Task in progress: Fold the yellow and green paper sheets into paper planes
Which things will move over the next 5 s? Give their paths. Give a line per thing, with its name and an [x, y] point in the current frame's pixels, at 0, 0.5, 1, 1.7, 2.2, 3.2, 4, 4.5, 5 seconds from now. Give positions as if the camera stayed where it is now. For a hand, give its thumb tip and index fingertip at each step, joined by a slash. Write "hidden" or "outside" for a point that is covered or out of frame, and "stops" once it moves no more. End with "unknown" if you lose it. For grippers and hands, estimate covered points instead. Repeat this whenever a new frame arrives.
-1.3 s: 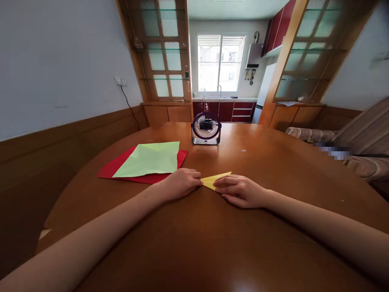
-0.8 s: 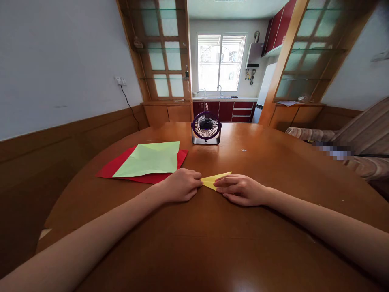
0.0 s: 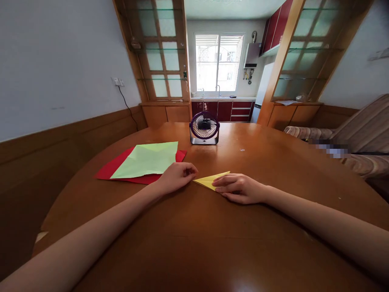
left hand: [195, 175]/[197, 177] [203, 181]/[194, 181] [202, 181]/[200, 181] [202, 186]/[205, 187] [201, 185]/[206, 187] [199, 189]/[205, 192] [201, 194]/[204, 192] [202, 192]/[206, 190] [206, 192]/[211, 186]
right hand: [226, 196]/[215, 195] [226, 196]/[215, 195] [226, 196]/[215, 195] [227, 195]/[217, 196] [225, 199]/[215, 192] [226, 197]/[218, 197] [225, 197]/[213, 188] [226, 191]/[218, 187] [225, 187]/[225, 189]

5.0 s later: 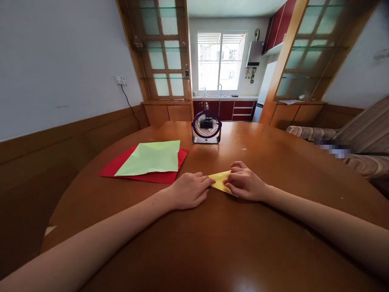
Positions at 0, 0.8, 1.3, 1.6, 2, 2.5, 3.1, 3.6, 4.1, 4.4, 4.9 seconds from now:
folded yellow paper: [219, 181] [219, 181] [219, 181] [219, 181] [218, 181] [217, 180] [215, 180] [218, 173] [218, 185] [218, 187] [214, 187]
left hand: [208, 190]/[213, 185] [202, 185]/[209, 182] [198, 183]/[202, 185] [197, 180]/[200, 183] [195, 179]/[195, 182] [206, 179]/[201, 179] [207, 181]/[203, 178] [204, 182]/[206, 182] [202, 184]/[209, 182] [208, 184]/[208, 187] [205, 188]/[207, 187]
right hand: [228, 185]/[227, 188] [228, 184]/[228, 188] [228, 184]/[228, 189] [228, 184]/[229, 189] [228, 184]/[229, 189] [222, 191]/[226, 189] [224, 189]/[222, 183] [227, 179]/[232, 151] [231, 181]/[222, 186] [227, 186]/[214, 182] [224, 195]/[210, 187]

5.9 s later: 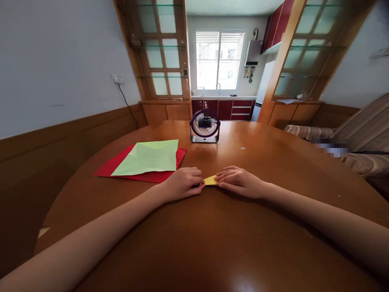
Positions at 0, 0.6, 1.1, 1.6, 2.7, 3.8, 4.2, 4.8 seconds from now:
folded yellow paper: [212, 181] [215, 179] [214, 179] [204, 182] stops
left hand: [205, 184]/[204, 187] [202, 181]/[202, 182] [202, 180]/[199, 183] [201, 181]/[199, 183] [196, 185]/[196, 183] [204, 182]/[200, 184] stops
right hand: [221, 187]/[215, 189] [219, 175]/[219, 178] [219, 173]/[217, 172] [217, 189]/[203, 184] [218, 187]/[204, 183] [220, 184]/[210, 184] [220, 185]/[211, 184] [219, 190]/[206, 185]

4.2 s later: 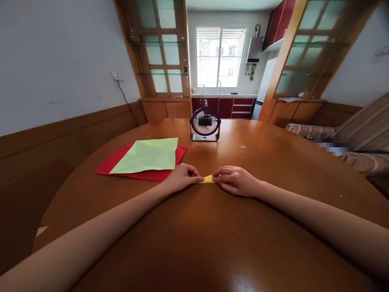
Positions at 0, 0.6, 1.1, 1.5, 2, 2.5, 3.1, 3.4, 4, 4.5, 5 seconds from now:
folded yellow paper: [209, 179] [206, 179] [207, 179] [206, 179] [207, 180] [207, 180] [211, 179] [213, 179] [218, 177] stops
left hand: [205, 180]/[200, 182] [206, 181]/[200, 180] [207, 182]/[202, 180] [204, 181]/[202, 181] [203, 183]/[203, 181] [201, 184]/[203, 181] [200, 186]/[205, 189] [203, 187]/[210, 185] [207, 188]/[216, 182] [209, 191]/[219, 186] [208, 188]/[218, 185]
right hand: [220, 184]/[211, 183] [219, 189]/[206, 183] [219, 190]/[205, 184] [221, 189]/[206, 185] [222, 188]/[208, 185] [222, 187]/[209, 186] [223, 186]/[214, 186] [225, 186]/[216, 187] [227, 179]/[224, 184] [226, 183]/[220, 187] [225, 186]/[220, 188]

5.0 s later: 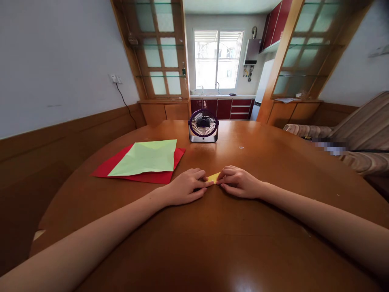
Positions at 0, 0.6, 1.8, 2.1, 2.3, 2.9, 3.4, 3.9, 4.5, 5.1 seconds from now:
folded yellow paper: [214, 178] [217, 177] [206, 181] [206, 182] [205, 181] [205, 182] [206, 181] [214, 176] [213, 180] [208, 181]
left hand: [206, 189]/[216, 186] [208, 196]/[216, 185] [201, 184]/[197, 190] [196, 184]/[194, 191] [194, 185]/[191, 192] [192, 184]/[182, 190] [200, 184]/[202, 183] [202, 175]/[204, 180] [203, 178]/[206, 180] [200, 183]/[203, 184]
right hand: [223, 186]/[218, 189] [225, 179]/[229, 188] [222, 191]/[208, 186] [221, 191]/[208, 187] [222, 191]/[209, 187] [223, 191]/[209, 186] [222, 190]/[208, 183] [223, 175]/[216, 170] [222, 177]/[212, 175] [222, 186]/[209, 184]

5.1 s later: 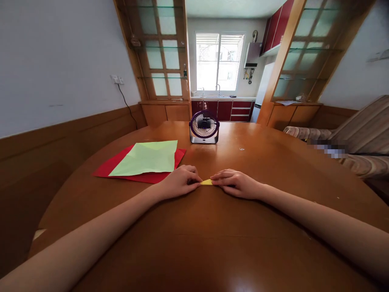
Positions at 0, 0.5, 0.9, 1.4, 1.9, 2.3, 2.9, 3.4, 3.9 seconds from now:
folded yellow paper: [208, 182] [208, 182] [207, 183] [206, 183] [208, 183] [208, 183] [212, 179] [213, 176] [213, 173]
left hand: [201, 184]/[204, 185] [200, 184]/[200, 188] [195, 185]/[204, 188] [191, 186]/[199, 186] [204, 182]/[203, 183] [205, 185]/[202, 184] [205, 181]/[202, 185] [206, 177]/[207, 177] [203, 173]/[203, 176]
right hand: [222, 188]/[210, 186] [223, 187]/[209, 186] [223, 186]/[208, 187] [223, 186]/[208, 187] [224, 187]/[208, 188] [219, 187]/[209, 187] [221, 179]/[217, 179] [222, 178]/[217, 178] [222, 177]/[218, 177]

